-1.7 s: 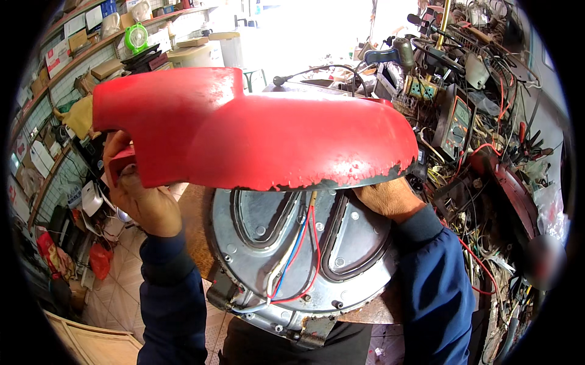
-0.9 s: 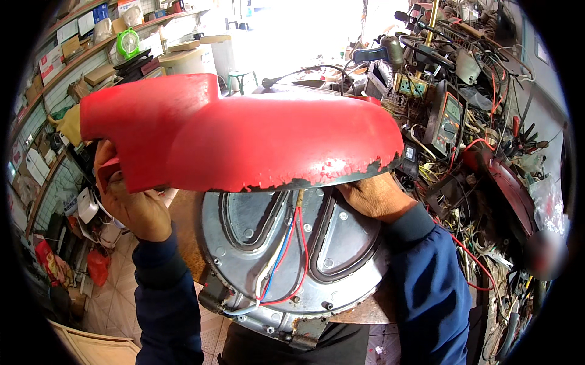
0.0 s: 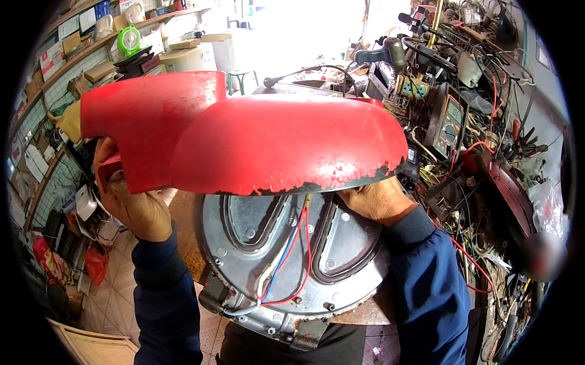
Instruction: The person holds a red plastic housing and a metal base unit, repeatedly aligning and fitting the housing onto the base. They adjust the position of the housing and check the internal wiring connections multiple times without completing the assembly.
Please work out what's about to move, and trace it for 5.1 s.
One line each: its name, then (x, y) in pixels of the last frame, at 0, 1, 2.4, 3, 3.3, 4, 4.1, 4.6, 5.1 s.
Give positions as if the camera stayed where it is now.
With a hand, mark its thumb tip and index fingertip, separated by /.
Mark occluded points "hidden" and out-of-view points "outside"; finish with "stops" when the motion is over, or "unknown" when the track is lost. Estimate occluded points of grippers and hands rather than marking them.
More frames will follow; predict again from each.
left hand: (107, 180)/(113, 135) (117, 171)/(114, 137) (110, 172)/(117, 137) (109, 172)/(111, 137) (110, 177)/(115, 137) (112, 173)/(117, 140) (113, 175)/(118, 139) (115, 175)/(120, 140) (115, 170)/(118, 141)
right hand: (339, 180)/(332, 162) (340, 182)/(335, 164) (336, 180)/(331, 162) (336, 178)/(332, 160) (336, 178)/(330, 160) (335, 179)/(328, 163) (342, 176)/(337, 161) (361, 167)/(354, 152) (405, 158)/(400, 154)

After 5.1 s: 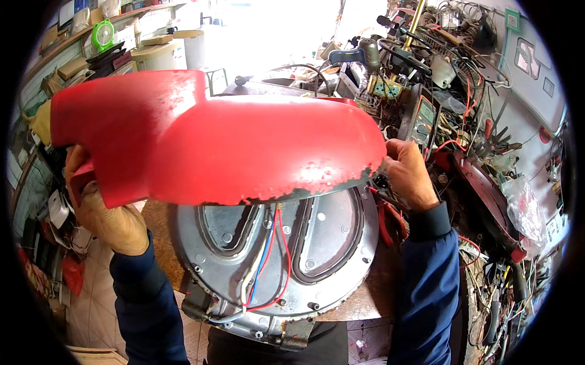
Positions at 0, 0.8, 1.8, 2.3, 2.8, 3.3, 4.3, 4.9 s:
red plastic housing: (227, 146) (230, 147) (239, 143) (222, 147) (228, 145) (225, 145) stops
right hand: (378, 157)/(373, 152) (356, 161)/(346, 145) (347, 160)/(343, 145) (341, 154)/(336, 146) (338, 151)/(333, 146) (334, 160)/(329, 145) (330, 174)/(326, 159) (329, 168)/(329, 149)

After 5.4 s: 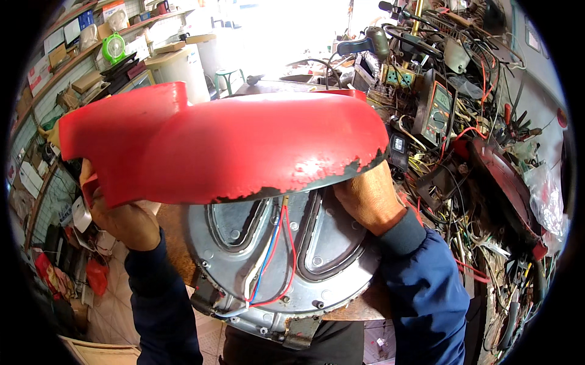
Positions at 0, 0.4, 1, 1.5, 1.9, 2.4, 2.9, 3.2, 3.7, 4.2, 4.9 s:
red plastic housing: (230, 148) (226, 151) (221, 154) (224, 150) (223, 152) (225, 159) (232, 173) (230, 172) (233, 169) (233, 169) (228, 167)
left hand: (98, 181)/(94, 154) (96, 192)/(99, 161) (101, 192)/(104, 160) (96, 187)/(93, 158) (94, 188)/(94, 159) (99, 196)/(100, 167) (125, 189)/(108, 177) (124, 191)/(106, 179) (122, 199)/(112, 178) (115, 217)/(99, 180) (110, 194)/(99, 176)
right hand: (328, 166)/(321, 148) (314, 169)/(309, 156) (344, 168)/(338, 152) (353, 166)/(355, 163) (352, 169)/(355, 166) (354, 170)/(356, 166) (357, 174)/(358, 167) (356, 174)/(356, 167) (357, 178)/(357, 165) (356, 178)/(357, 166) (358, 171)/(359, 165)

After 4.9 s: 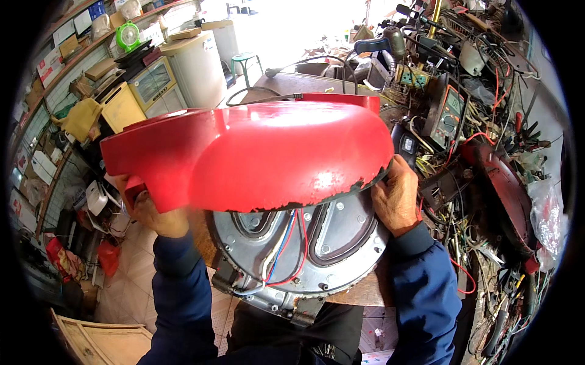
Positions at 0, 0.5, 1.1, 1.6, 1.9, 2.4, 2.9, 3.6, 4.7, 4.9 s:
red plastic housing: (254, 157) (249, 149) (245, 144) (242, 143) (245, 143) (247, 144) (248, 138) (238, 129) (245, 147) (243, 146)
left hand: (140, 181)/(128, 164) (131, 183)/(129, 154) (144, 188)/(142, 152) (142, 189)/(142, 149) (140, 188)/(141, 150) (140, 194)/(140, 150) (136, 179)/(138, 148) (135, 178)/(138, 145) (140, 191)/(141, 153) (141, 187)/(142, 152)
right hand: (375, 170)/(377, 164) (375, 167)/(376, 164) (320, 185)/(314, 164) (320, 191)/(306, 171) (322, 193)/(306, 175) (326, 209)/(298, 198) (317, 213)/(303, 201) (310, 260)/(294, 255) (300, 252)/(309, 241) (315, 214)/(317, 205)

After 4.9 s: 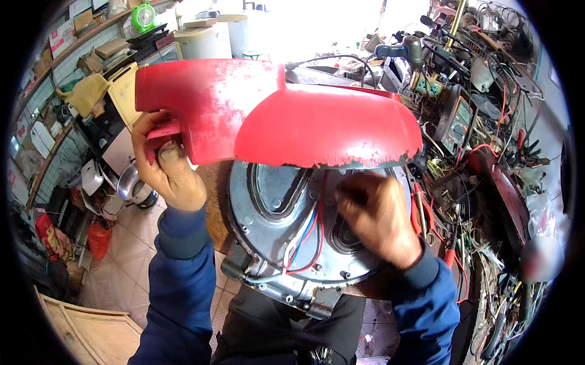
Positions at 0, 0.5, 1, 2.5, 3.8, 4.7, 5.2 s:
red plastic housing: (280, 119) (282, 123) (277, 120) (279, 119) (274, 114) (281, 118) (265, 114)
left hand: (161, 145)/(164, 113) (152, 140)/(153, 112) (142, 145)/(142, 113) (146, 140)/(151, 114) (145, 135)/(149, 109) (160, 145)/(159, 111) (159, 146)/(161, 109)
right hand: (340, 200)/(342, 192) (338, 147)/(343, 161) (330, 154)/(332, 158) (332, 153)/(335, 155) (329, 159)/(329, 151) (331, 159)/(329, 153) (342, 165)/(339, 156)

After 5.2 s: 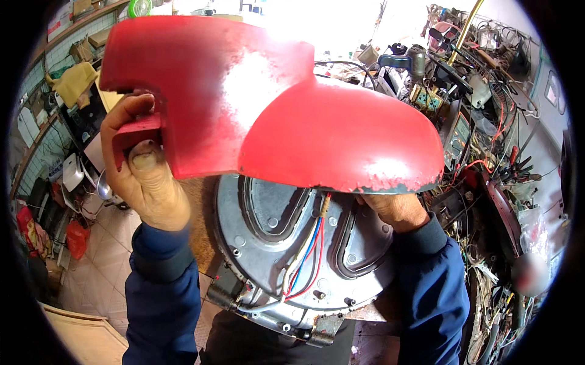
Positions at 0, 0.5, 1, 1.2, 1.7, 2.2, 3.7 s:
red plastic housing: (270, 117) (273, 111) (233, 103) (208, 106) (227, 109) (258, 112) (280, 105)
red, blue and white wire bundle: (309, 248) (319, 256) (325, 255) (328, 255) (321, 254) (319, 254) (308, 244)
left hand: (134, 147)/(143, 101) (154, 138)/(152, 95) (157, 143)/(144, 86) (157, 150)/(146, 87) (153, 142)/(136, 90) (150, 141)/(137, 93) (134, 137)/(144, 95)
right hand: (345, 180)/(341, 170) (357, 187)/(355, 173) (354, 183)/(353, 173) (350, 183)/(350, 174) (346, 185)/(349, 180) (353, 188)/(358, 186) (344, 164)/(344, 161)

